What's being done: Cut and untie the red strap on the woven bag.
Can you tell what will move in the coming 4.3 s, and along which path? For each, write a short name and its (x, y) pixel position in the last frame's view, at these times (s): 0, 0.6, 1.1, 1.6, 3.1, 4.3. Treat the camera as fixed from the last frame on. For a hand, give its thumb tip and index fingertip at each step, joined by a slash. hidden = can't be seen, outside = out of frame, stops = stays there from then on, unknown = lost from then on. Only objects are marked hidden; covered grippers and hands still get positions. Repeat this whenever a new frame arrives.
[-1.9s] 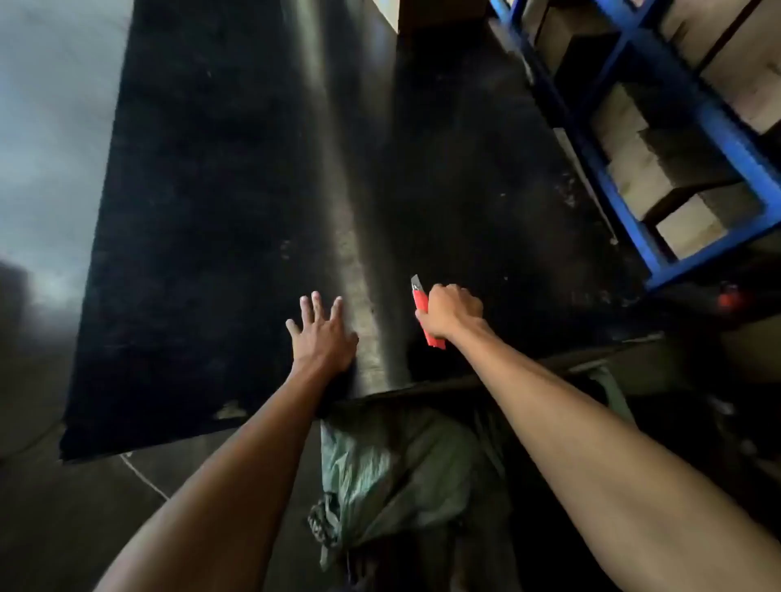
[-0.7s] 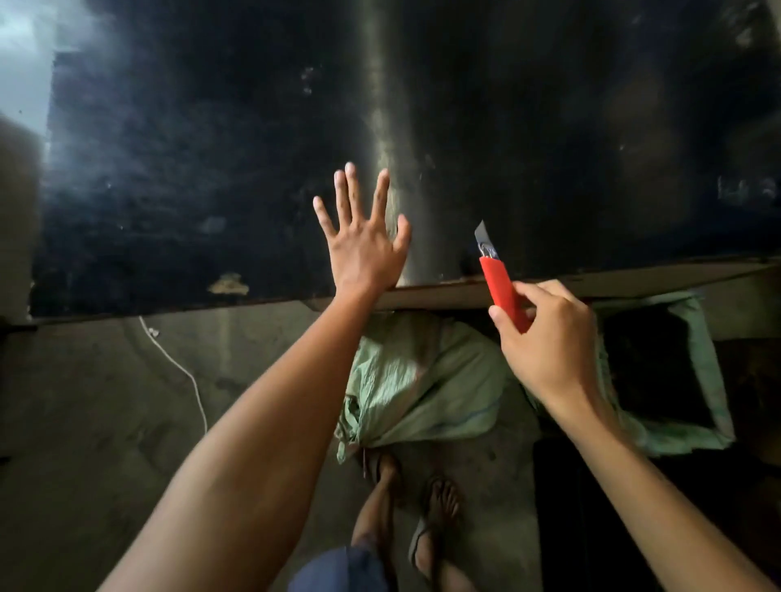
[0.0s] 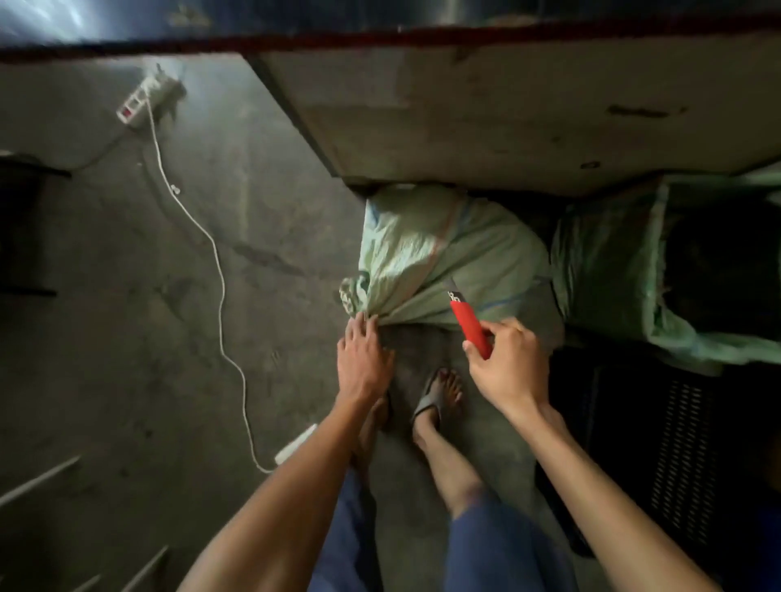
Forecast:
red utility knife: (469, 323) (418, 336) (406, 313) (407, 285) (407, 301) (404, 309)
green woven bag with blue stripe: (445, 256) (445, 256) (426, 266) (444, 279) (421, 283) (416, 290)
red plastic strap: (368, 333) (368, 333) (368, 333) (352, 319) (349, 327) (352, 337)
left hand: (388, 347)/(374, 319) (386, 346)/(388, 359) (372, 308)/(386, 308) (366, 288)/(367, 293) (356, 265)/(376, 273) (361, 284)/(381, 276)
right hand: (468, 342)/(476, 332) (417, 345)/(423, 333) (403, 322)/(406, 309) (404, 293)/(404, 281) (408, 304)/(399, 287) (399, 315)/(396, 295)

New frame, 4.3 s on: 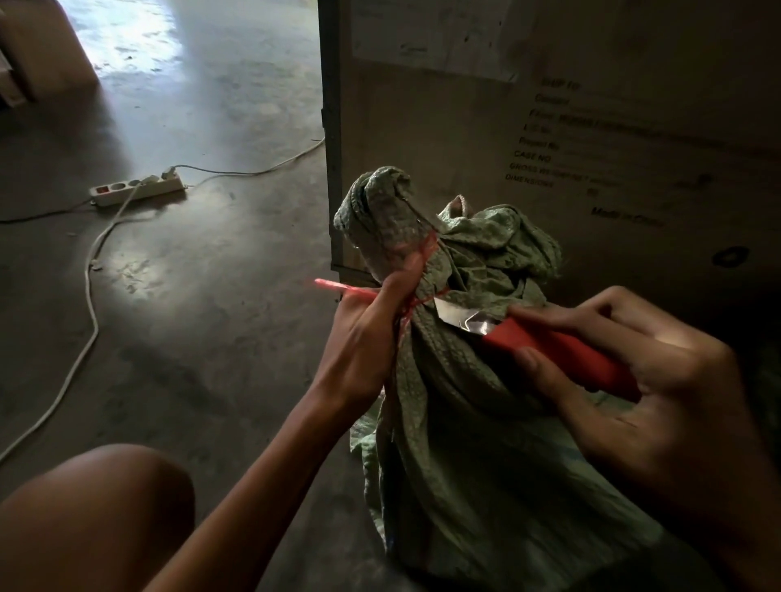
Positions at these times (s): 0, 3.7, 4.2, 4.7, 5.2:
red utility knife: (543, 345) hidden (538, 346) (570, 317) (564, 330)
green woven bag with blue stripe: (476, 421) hidden (475, 435) (503, 445) (477, 423)
red plastic strap: (410, 293) hidden (437, 276) (487, 308) (423, 281)

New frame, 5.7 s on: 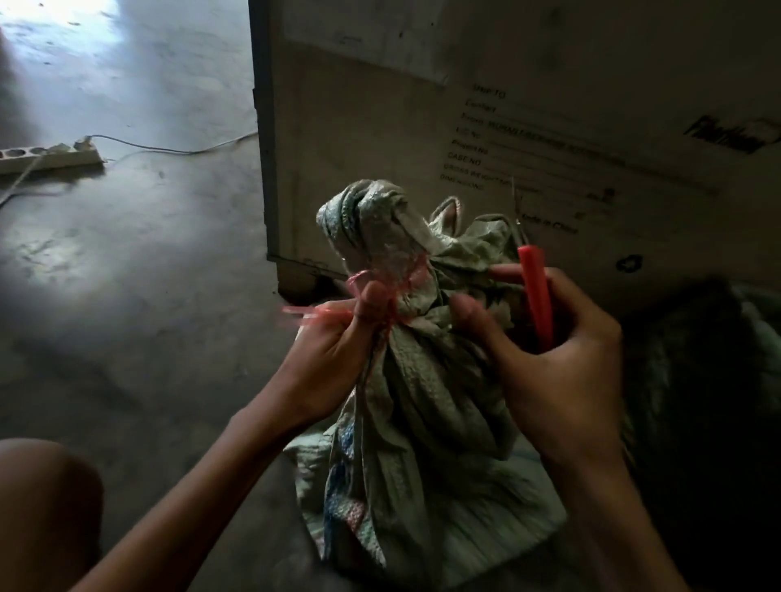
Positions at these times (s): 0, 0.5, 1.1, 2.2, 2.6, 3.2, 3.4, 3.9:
red utility knife: (535, 281) (474, 308) (471, 334) (479, 338) (484, 343) (477, 351) stops
green woven bag with blue stripe: (427, 421) (412, 411) (410, 405) (401, 415) (403, 420) (397, 432) stops
red plastic strap: (389, 305) (365, 293) (359, 281) (363, 302) stops
left hand: (379, 277)/(410, 334) (359, 267)/(415, 285) (341, 261)/(401, 312) (362, 297)/(389, 330) (367, 298)/(372, 339) (378, 301)/(381, 347) (375, 298)/(375, 345) (368, 297)/(371, 350)
right hand: (456, 299)/(488, 271) (410, 333)/(453, 287) (446, 334)/(456, 315) (449, 354)/(465, 309) (451, 353)/(468, 320) (442, 370)/(459, 330) (441, 359)/(463, 326) (443, 363)/(462, 328)

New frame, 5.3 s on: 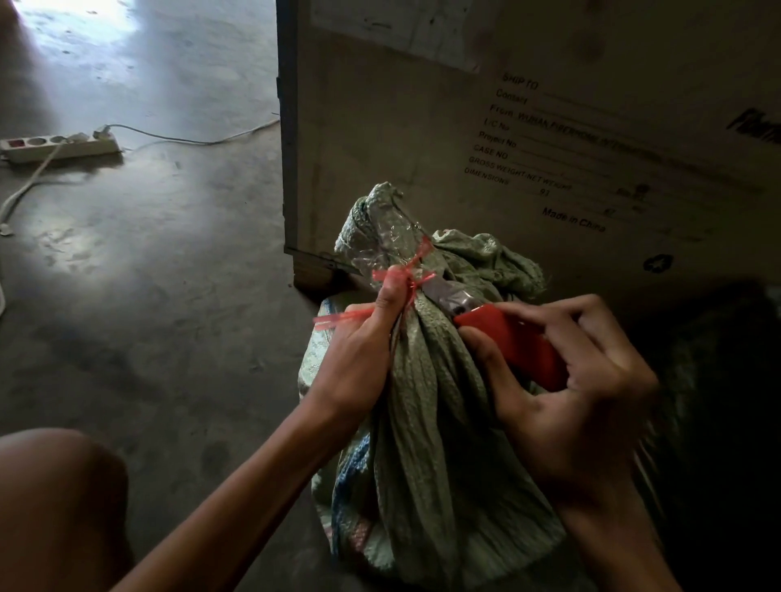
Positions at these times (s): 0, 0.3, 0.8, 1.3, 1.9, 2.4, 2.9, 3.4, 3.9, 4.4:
red utility knife: (503, 336) (522, 311) (525, 284) (527, 305) (494, 319) (444, 327) (442, 328) (444, 333) (484, 317) (511, 310)
green woven bag with blue stripe: (433, 421) (443, 440) (448, 430) (439, 432) (443, 447) (414, 443) (413, 447) (410, 442) (428, 428) (446, 448)
red plastic strap: (411, 283) (440, 319) (433, 323) (408, 327) (401, 345) (371, 333) (376, 339) (366, 327) (356, 317) (423, 356)
left hand: (405, 273)/(438, 337) (454, 297)/(442, 379) (415, 294)/(455, 329) (422, 282)/(448, 299) (410, 288)/(423, 313) (370, 275)/(395, 298) (379, 272)/(394, 293) (364, 270)/(385, 292) (352, 267)/(369, 274) (429, 311)/(455, 299)
right hand: (469, 329)/(500, 306) (490, 301)/(525, 292) (535, 285)/(515, 297) (500, 292)/(510, 293) (461, 323)/(465, 315) (446, 327)/(431, 316) (441, 332)/(430, 312) (443, 336)/(429, 313) (484, 327)/(472, 328) (477, 335)/(504, 300)

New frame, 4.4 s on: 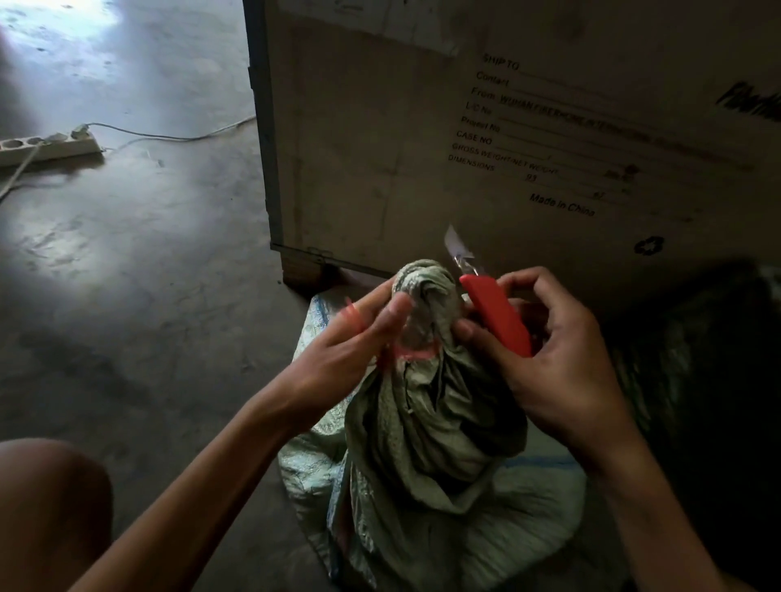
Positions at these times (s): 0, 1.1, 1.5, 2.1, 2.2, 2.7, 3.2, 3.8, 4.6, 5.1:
red utility knife: (491, 303) (507, 295) (515, 286) (425, 321) (423, 323) (413, 334) (410, 331) (406, 355) (487, 303) (482, 311)
green woven bag with blue stripe: (427, 446) (436, 474) (420, 465) (386, 461) (384, 458) (387, 457) (385, 457) (367, 439) (409, 465) (418, 473)
red plastic strap: (403, 353) (431, 414) (446, 367) (404, 316) (402, 313) (397, 294) (400, 289) (367, 289) (439, 403) (448, 413)
left hand: (407, 306)/(436, 292) (410, 360)/(416, 322) (413, 329)/(362, 301) (342, 244)/(385, 303) (348, 261)/(386, 323) (337, 252)/(377, 297) (332, 238)/(344, 246) (285, 215)/(327, 267) (417, 346)/(408, 312) (388, 364)/(413, 350)
right hand: (455, 330)/(484, 292) (470, 314)/(492, 304) (496, 292)/(474, 294) (415, 333)/(406, 312) (415, 335)/(404, 311) (402, 351)/(392, 303) (399, 344)/(391, 297) (403, 373)/(384, 331) (433, 333)/(438, 302) (444, 341)/(440, 314)

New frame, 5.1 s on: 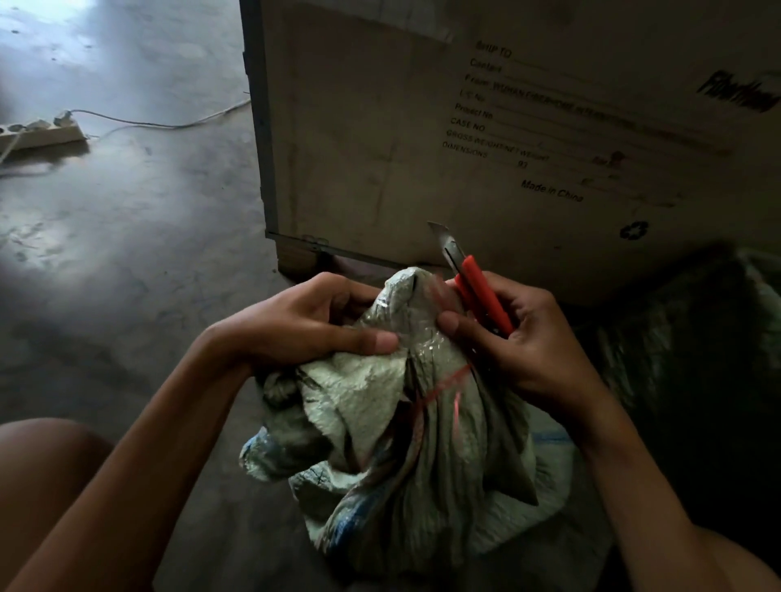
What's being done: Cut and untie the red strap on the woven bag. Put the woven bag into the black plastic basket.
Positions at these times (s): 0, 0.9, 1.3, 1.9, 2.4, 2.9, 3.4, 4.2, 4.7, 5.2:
red utility knife: (478, 288) (451, 290) (444, 291) (440, 298) (428, 319) (532, 284) (499, 309) (458, 307) (560, 363) outside
green woven bag with blue stripe: (421, 439) (403, 416) (401, 417) (401, 421) (391, 421) (414, 430) (436, 448) (409, 427) (413, 414) (430, 435)
red plastic strap: (448, 385) (422, 314) (409, 313) (418, 328) (420, 275) (458, 334) (463, 407) (380, 401) (405, 435) (449, 459)
left hand: (391, 340)/(413, 328) (379, 248)/(369, 248) (392, 257)/(373, 247) (386, 261)/(365, 254) (360, 238)/(338, 238) (376, 260)/(381, 274) (388, 314)/(394, 327) (377, 260)/(399, 284) (402, 343)/(408, 294) (480, 360)/(460, 323)
right hand: (443, 317)/(438, 292) (447, 292)/(439, 257) (443, 295)/(432, 264) (439, 306)/(427, 274) (427, 332)/(412, 291) (472, 293)/(480, 266) (471, 365)/(458, 310) (405, 339)/(420, 302) (549, 367)/(538, 376) outside

